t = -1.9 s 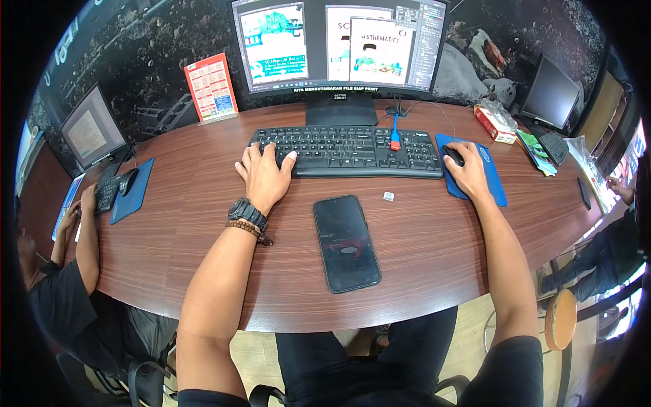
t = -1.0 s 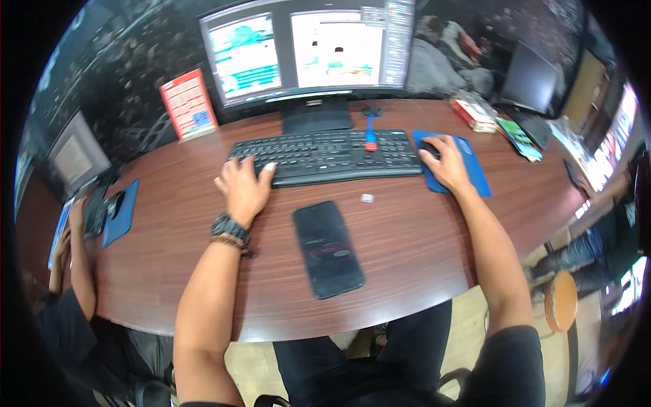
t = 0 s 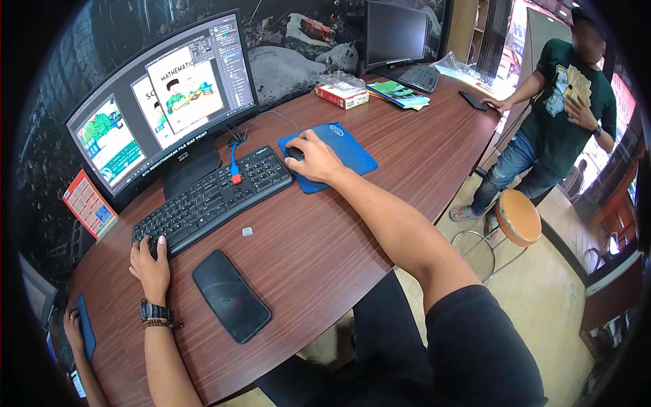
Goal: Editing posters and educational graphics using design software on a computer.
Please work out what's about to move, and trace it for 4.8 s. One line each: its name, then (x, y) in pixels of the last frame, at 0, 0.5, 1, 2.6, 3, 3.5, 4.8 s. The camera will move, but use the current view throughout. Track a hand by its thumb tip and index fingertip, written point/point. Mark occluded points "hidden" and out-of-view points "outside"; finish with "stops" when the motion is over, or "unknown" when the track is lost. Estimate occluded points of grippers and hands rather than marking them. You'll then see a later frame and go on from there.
black computer mouse: (299, 154) (285, 156) (302, 151) stops
right hand: (288, 162)/(290, 147) (283, 161)/(285, 146) (298, 157)/(295, 144) (303, 155)/(299, 144) stops

